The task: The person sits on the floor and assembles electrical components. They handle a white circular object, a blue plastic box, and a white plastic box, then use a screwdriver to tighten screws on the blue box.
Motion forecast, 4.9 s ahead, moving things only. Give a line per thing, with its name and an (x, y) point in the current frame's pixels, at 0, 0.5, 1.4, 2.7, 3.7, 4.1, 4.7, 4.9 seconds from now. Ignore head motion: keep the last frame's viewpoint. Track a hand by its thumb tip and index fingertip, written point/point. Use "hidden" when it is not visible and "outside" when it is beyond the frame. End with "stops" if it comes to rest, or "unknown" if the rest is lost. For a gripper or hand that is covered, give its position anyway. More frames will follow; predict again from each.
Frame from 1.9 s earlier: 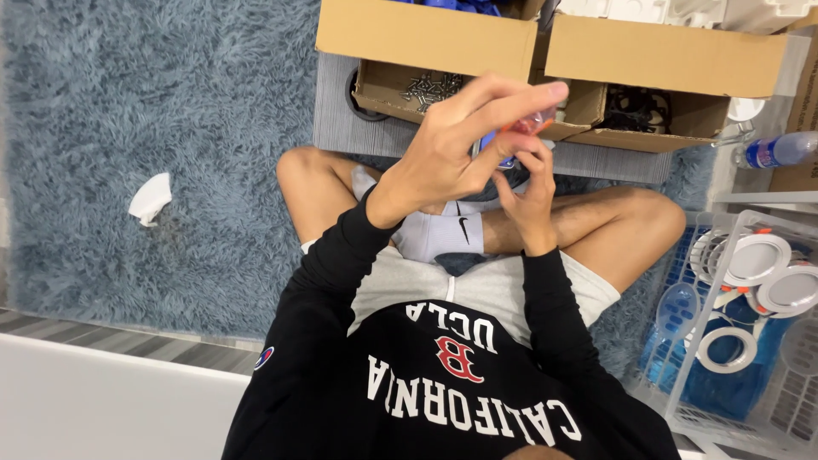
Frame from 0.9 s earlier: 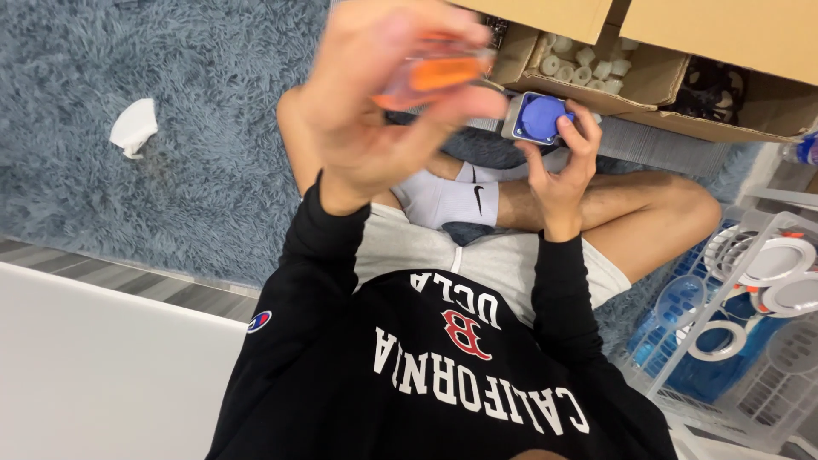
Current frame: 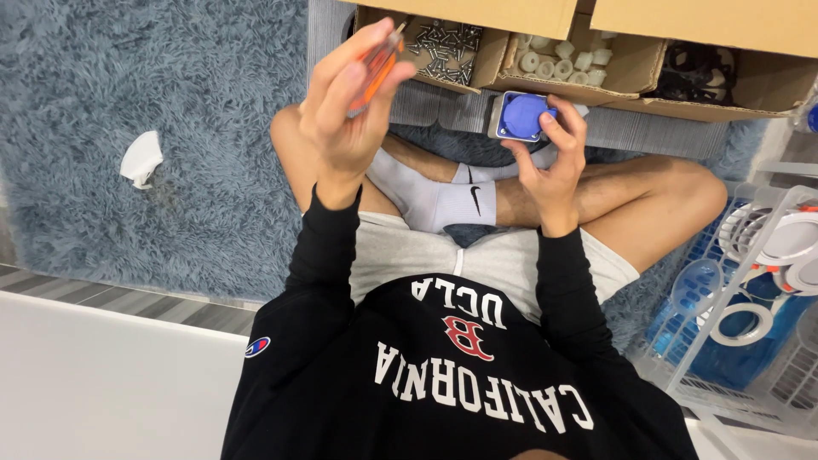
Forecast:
orange-handled screwdriver: (380, 66) (353, 104) (411, 154) (396, 151) (443, 90) (525, 59) (540, 38) (546, 54)
white box with blue socket lid: (520, 116) (523, 108) (525, 99) (525, 99) (527, 117) stops
small metal screw: (401, 27) (451, 84) (510, 153) (519, 165) (506, 94) hidden hidden hidden
left hand: (407, 66)/(359, 68) (379, 116)/(294, 125) (408, 172)/(328, 132) (375, 161)/(293, 123) (477, 113)/(415, 42) (573, 125)/(530, 46) (527, 49)/(549, 20) (515, 44)/(559, 21)
right hand: (507, 134)/(544, 120) (512, 132)/(546, 103) (519, 155)/(521, 145) (528, 175)/(537, 174) (509, 122)/(529, 109) (509, 128)/(531, 119) (502, 122)/(523, 110) (505, 121)/(526, 109)

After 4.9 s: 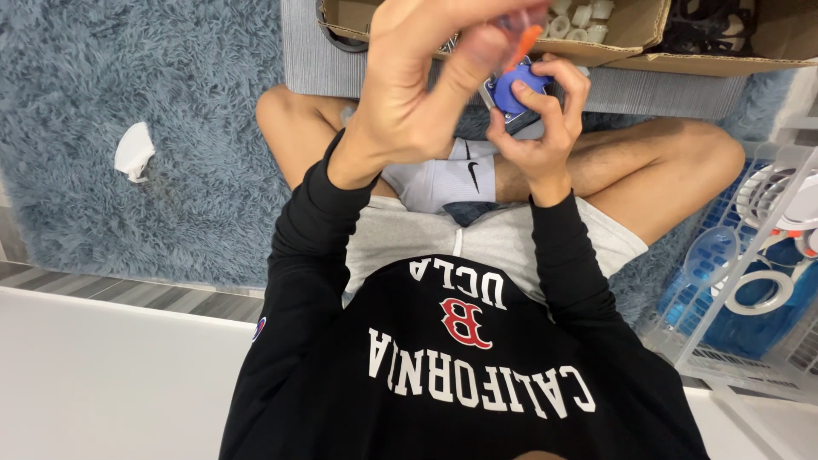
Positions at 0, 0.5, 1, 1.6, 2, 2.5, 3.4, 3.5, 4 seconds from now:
left hand: (483, 33)/(532, 3) (549, 69)/outside (533, 37)/outside (489, 32)/outside (489, 30)/outside (507, 30)/outside (495, 37)/outside (540, 63)/outside (502, 54)/outside

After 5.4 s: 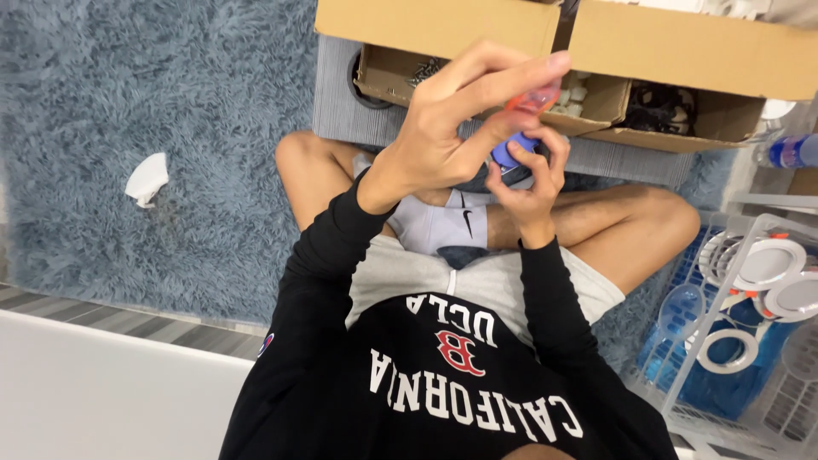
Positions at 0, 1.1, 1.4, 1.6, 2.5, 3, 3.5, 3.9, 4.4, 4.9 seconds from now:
orange-handled screwdriver: (533, 102) (522, 93) (509, 150) (530, 230) (454, 160) stops
white box with blue socket lid: (514, 157) (517, 149) (518, 158) (513, 148) (506, 191) (479, 213) (486, 218) (486, 212) (476, 219) (486, 219)
left hand: (533, 105)/(555, 65) (535, 122)/(539, 42) (529, 178)/(529, 108) (538, 249)/(567, 217) (478, 187)/(494, 183) (480, 220)/(481, 180) (482, 221)/(484, 183) (485, 238)/(487, 186) (471, 211)/(483, 192) (481, 254)/(488, 190)
right hand: (494, 157)/(512, 150) (498, 153)/(515, 145) (503, 161)/(519, 153) (498, 165)/(514, 145) (494, 202)/(535, 168) (476, 239)/(507, 183) (480, 240)/(506, 191) (508, 216)/(504, 183) (470, 247)/(482, 202) (498, 217)/(496, 192)

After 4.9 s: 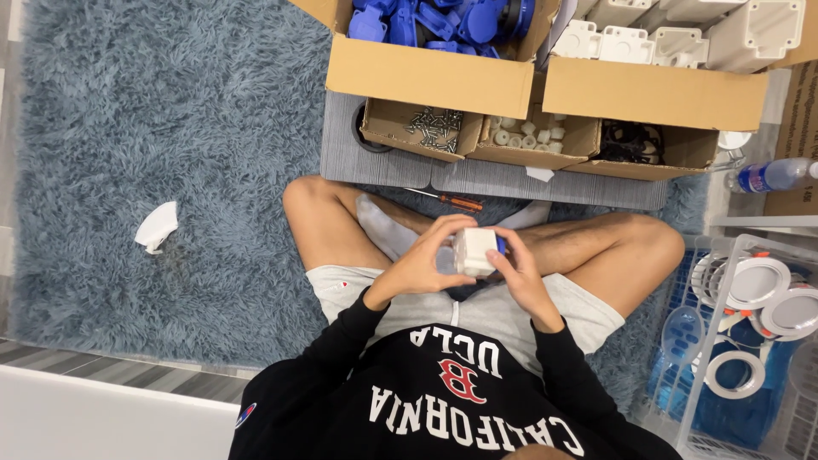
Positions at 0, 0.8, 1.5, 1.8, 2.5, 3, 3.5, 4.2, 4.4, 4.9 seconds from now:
white box with blue socket lid: (478, 252) (478, 249) (478, 243) (478, 243) (481, 246) (475, 252) (480, 246) (476, 237) (474, 229) (611, 258)
left hand: (475, 284)/(477, 224) (479, 282)/(477, 223) (483, 276)/(484, 226) (476, 264)/(470, 209) (478, 272)/(483, 234) (467, 259)/(468, 212) (476, 278)/(472, 223) (466, 253)/(465, 203) (465, 241)/(464, 203) (504, 262)/(512, 233)
right hand: (489, 249)/(486, 226) (485, 250)/(488, 220) (493, 246)/(492, 213) (476, 267)/(492, 216) (511, 251)/(496, 209) (472, 278)/(485, 226) (509, 250)/(498, 210) (476, 261)/(493, 217) (472, 263)/(484, 214) (606, 272)/(632, 243)

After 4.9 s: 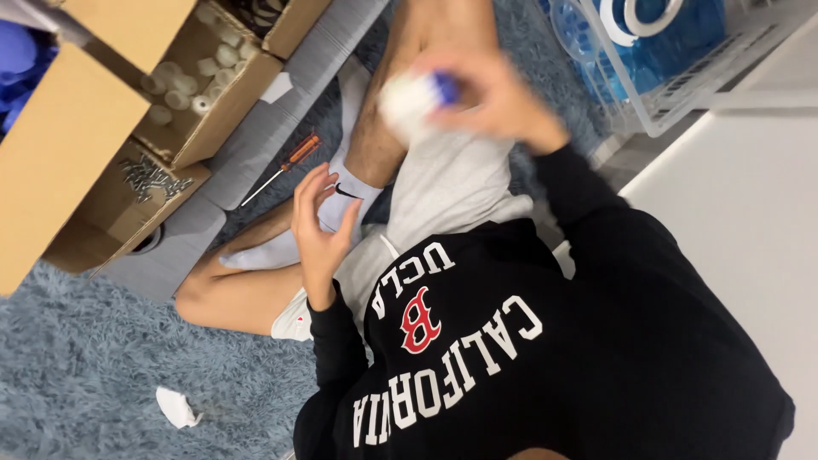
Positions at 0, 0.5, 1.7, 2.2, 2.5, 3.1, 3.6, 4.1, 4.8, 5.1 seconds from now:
white box with blue socket lid: (417, 102) (677, 17) hidden hidden hidden hidden hidden hidden hidden hidden
blue socket with black back: hidden hidden hidden hidden hidden (218, 225) (259, 190) (255, 183) (238, 194) (238, 194)
black rubber gasket: hidden hidden hidden hidden hidden hidden hidden (344, 36) (289, 182) (270, 185)
left hand: (356, 199)/(329, 173) (364, 185)/(353, 169) unknown
right hand: (428, 118)/(414, 68) (668, 34)/outside outside outside outside outside outside (364, 43)/(376, 25) (317, 163)/(314, 144) (297, 184)/(291, 171)

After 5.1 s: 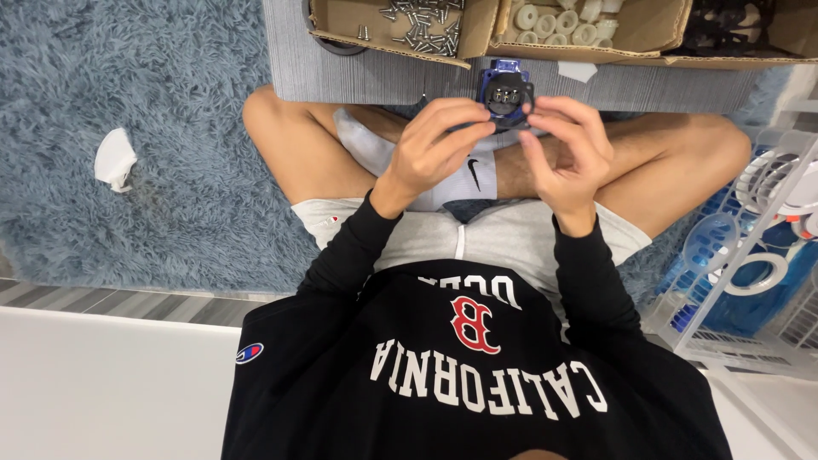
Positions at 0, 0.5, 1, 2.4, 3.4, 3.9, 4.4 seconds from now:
blue socket with black back: (506, 92) (506, 100) (506, 102) (507, 102) (500, 102) (499, 104) (499, 119)
black rubber gasket: (510, 105) (506, 109) (506, 105) (506, 104) (499, 102) (497, 105) (497, 119)
left hand: (484, 126)/(497, 127) (480, 116)/(492, 117) (477, 121)/(490, 118) (486, 125)/(487, 108) (492, 125)/(482, 80) (487, 124)/(489, 90) (492, 140)/(487, 109)
right hand: (520, 126)/(532, 113) (520, 118)/(526, 113) (521, 118)/(525, 114) (536, 115)/(522, 122) (526, 121)/(517, 125) (516, 94)/(518, 90) (515, 104)/(517, 101)

